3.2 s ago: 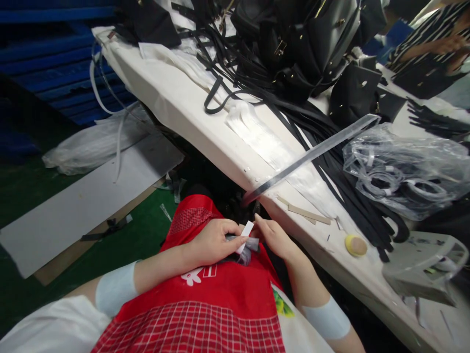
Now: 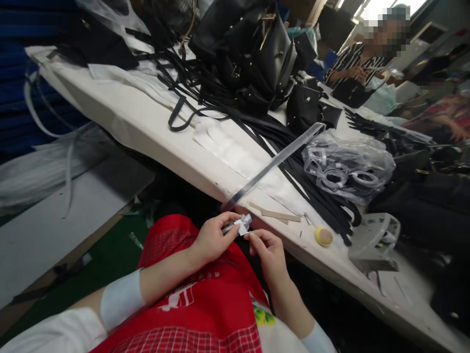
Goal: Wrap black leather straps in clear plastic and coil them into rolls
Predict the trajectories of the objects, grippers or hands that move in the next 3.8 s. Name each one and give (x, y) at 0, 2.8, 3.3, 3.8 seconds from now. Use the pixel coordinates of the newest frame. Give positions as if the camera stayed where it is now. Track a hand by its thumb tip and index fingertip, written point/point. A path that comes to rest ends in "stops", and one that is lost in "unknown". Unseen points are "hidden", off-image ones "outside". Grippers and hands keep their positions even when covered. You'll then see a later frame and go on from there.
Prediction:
black strap in clear plastic sleeve: (275, 164) (259, 180) (194, 163) (168, 232)
left hand: (241, 227)/(244, 221) (238, 212)/(233, 213) unknown
right hand: (250, 233)/(245, 240) (277, 173)/(266, 165) (252, 151)/(239, 145) (214, 238)/(209, 226)

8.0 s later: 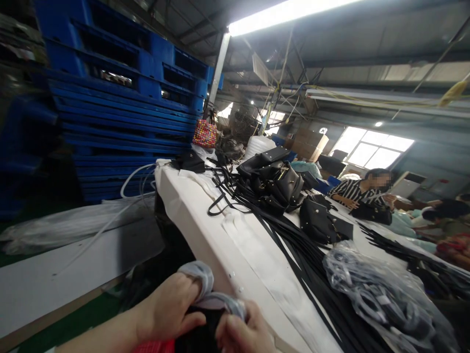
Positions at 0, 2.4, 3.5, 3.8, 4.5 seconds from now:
black strap in clear plastic sleeve: (203, 286) (222, 311) outside outside outside
left hand: (205, 306)/(203, 296) (213, 313)/(224, 318) outside outside outside

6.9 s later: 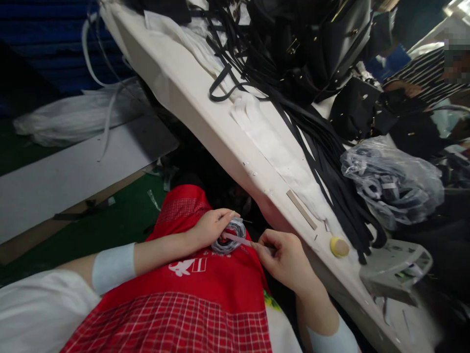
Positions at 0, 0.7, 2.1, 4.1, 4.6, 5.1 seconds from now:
black strap in clear plastic sleeve: (229, 235) (226, 237) (233, 238) hidden (265, 217) (258, 207)
narrow cardboard strip: (243, 241) (236, 226) (240, 221) hidden (263, 219) (257, 210)
left hand: (236, 213)/(240, 218) (236, 215)/(240, 219) (242, 227)/(235, 230) unknown
right hand: (254, 244)/(264, 255) (238, 235)/(242, 239) (243, 221)/(242, 232) (395, 299)/(379, 300) (281, 227)/(273, 233) (265, 219)/(259, 228)

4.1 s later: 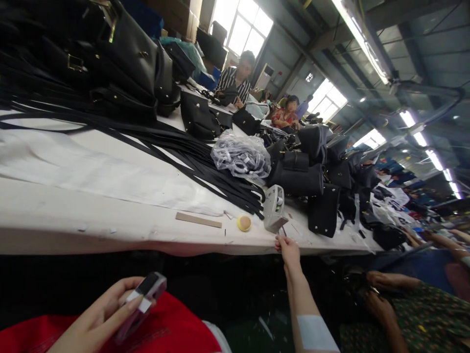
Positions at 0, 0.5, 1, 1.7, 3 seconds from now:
black strap in clear plastic sleeve: hidden (140, 282) (118, 281) (119, 290) (221, 181)
narrow cardboard strip: hidden (138, 288) (120, 287) (114, 291) hidden
right hand: (279, 232)/(277, 238) (154, 282)/(156, 293) (134, 289)/(140, 303) (121, 299)/(130, 308) (215, 192)/(217, 191)

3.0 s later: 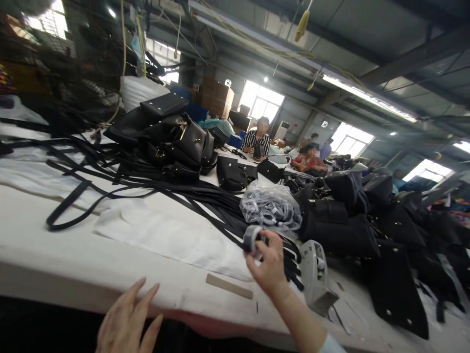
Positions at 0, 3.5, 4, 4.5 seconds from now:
left hand: (155, 304)/(156, 277) (143, 325)/(141, 291) unknown

